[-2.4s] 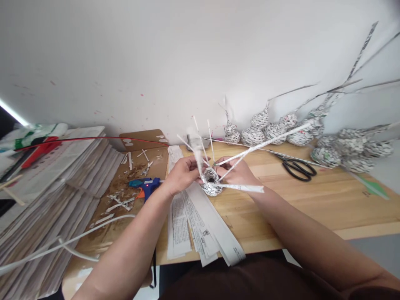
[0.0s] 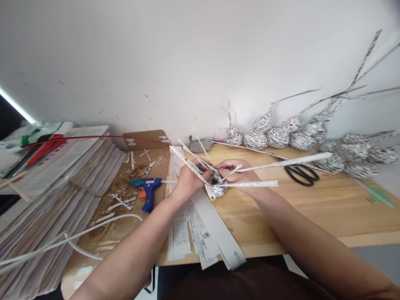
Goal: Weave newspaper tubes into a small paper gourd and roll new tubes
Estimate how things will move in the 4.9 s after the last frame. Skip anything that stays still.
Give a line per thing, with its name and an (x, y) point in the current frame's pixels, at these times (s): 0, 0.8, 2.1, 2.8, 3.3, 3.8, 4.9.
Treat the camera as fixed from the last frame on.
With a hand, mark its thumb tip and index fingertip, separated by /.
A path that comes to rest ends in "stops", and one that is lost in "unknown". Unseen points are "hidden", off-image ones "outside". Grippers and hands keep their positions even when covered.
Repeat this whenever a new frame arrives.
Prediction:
partly woven newspaper gourd with spokes: (216, 185) (214, 185) (218, 193) (215, 194) (217, 195) (217, 194) (215, 176)
left hand: (212, 172)/(212, 167) (216, 174)/(215, 175) (218, 181)/(217, 182) (219, 183)/(215, 182) (222, 183)/(217, 182) (219, 180)/(217, 181) (213, 168)/(209, 170)
right hand: (217, 172)/(214, 173) (224, 179)/(223, 177) (215, 176)/(215, 175) (225, 185)/(221, 186) (230, 185)/(227, 185) (228, 180)/(223, 179) (220, 162)/(220, 167)

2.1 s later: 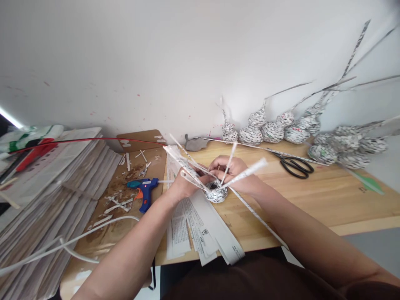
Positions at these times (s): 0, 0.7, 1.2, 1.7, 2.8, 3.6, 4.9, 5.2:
partly woven newspaper gourd with spokes: (215, 190) (213, 191) (214, 192) (214, 191) (212, 174) (211, 174) (212, 175) (209, 175)
left hand: (215, 178)/(214, 179) (216, 180)/(212, 179) (218, 180)/(214, 179) (216, 177)/(214, 179) (210, 165)/(206, 167) (210, 166)/(209, 164) (212, 166)/(210, 162) (209, 164)/(206, 164)
right hand: (212, 173)/(211, 172) (222, 181)/(218, 183) (227, 181)/(224, 182) (225, 176)/(220, 176) (216, 159)/(216, 165) (212, 165)/(214, 162) stops

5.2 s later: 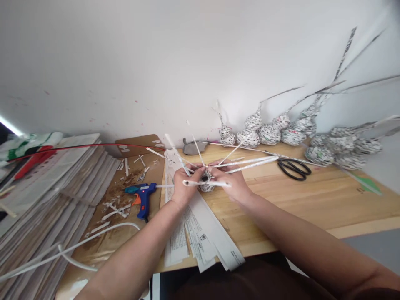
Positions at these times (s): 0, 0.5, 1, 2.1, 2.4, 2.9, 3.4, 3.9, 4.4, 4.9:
partly woven newspaper gourd with spokes: (206, 179) (205, 180) (208, 182) (209, 185) (208, 184) (212, 185) (212, 190) (208, 185) (206, 184) (208, 187)
left hand: (206, 168)/(204, 167) (205, 167)/(202, 166) (209, 171)/(206, 165) (211, 173)/(209, 175) (208, 172)/(207, 176) (212, 174)/(211, 176) (213, 177)/(213, 178) (209, 172)/(208, 171) (206, 171)/(205, 168) (211, 174)/(210, 173)
right hand: (208, 167)/(212, 166) (209, 177)/(204, 164) (216, 169)/(212, 170) (213, 173)/(215, 176) (211, 175)/(213, 177) (211, 170)/(214, 174) (211, 170)/(208, 170) (216, 165)/(213, 166) (212, 170)/(207, 173) (212, 168)/(217, 169)

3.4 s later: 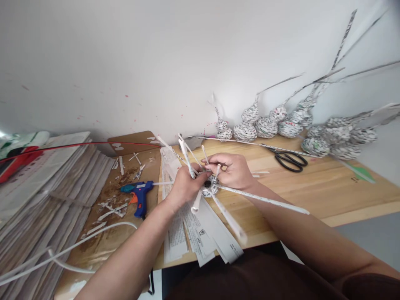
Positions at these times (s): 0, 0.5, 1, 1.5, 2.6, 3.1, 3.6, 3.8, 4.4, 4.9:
partly woven newspaper gourd with spokes: (209, 185) (205, 180) (203, 179) (205, 182) (204, 184) (202, 178) (211, 180) (212, 177) (211, 179) (209, 180)
left hand: (210, 172)/(210, 174) (205, 167)/(205, 166) (202, 166)/(201, 164) (208, 170)/(207, 168) (206, 170)/(205, 169) (201, 165)/(201, 165) (208, 171)/(206, 166) (198, 180)/(206, 163) (203, 172)/(205, 167) (207, 171)/(205, 168)
right hand: (207, 165)/(204, 166) (213, 160)/(209, 161) (209, 166)/(204, 168) (209, 164)/(213, 164) (210, 164)/(214, 170) (206, 167)/(205, 170) (209, 164)/(208, 166) (211, 161)/(212, 165) (209, 164)/(210, 166) (209, 167)/(207, 168)

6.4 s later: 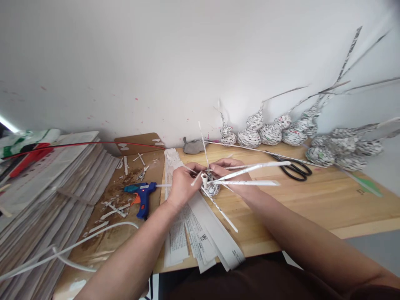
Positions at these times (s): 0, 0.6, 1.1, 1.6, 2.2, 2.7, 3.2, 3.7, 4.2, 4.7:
partly woven newspaper gourd with spokes: (210, 184) (208, 185) (208, 185) (209, 186) (206, 178) (206, 174) (205, 175) (206, 175) (209, 176) (212, 181)
left hand: (205, 173)/(207, 169) (209, 172)/(207, 166) (211, 172)/(208, 164) (210, 173)/(208, 172) (200, 163)/(195, 163) (204, 165)/(201, 163) (199, 166)/(199, 163) (200, 166)/(200, 161) (205, 168)/(205, 162) (208, 169)/(207, 168)
right hand: (210, 167)/(210, 169) (209, 172)/(206, 165) (210, 171)/(203, 165) (212, 172)/(210, 165) (220, 158)/(225, 152) (209, 168)/(210, 173) (210, 177)/(205, 170) (210, 174)/(204, 167) (210, 169)/(208, 172) (208, 167)/(212, 171)

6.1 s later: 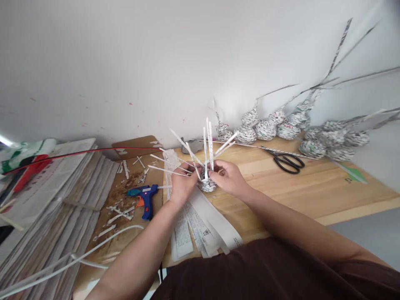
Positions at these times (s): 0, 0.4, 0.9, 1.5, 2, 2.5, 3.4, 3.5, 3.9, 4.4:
left hand: (202, 169)/(200, 166) (206, 171)/(205, 169) (206, 170)/(207, 171) (203, 173)/(208, 172) (203, 173)/(208, 172) (204, 172)/(206, 174) (209, 170)/(209, 169) (209, 170)/(209, 168) (209, 171)/(208, 163) (207, 170)/(206, 167)

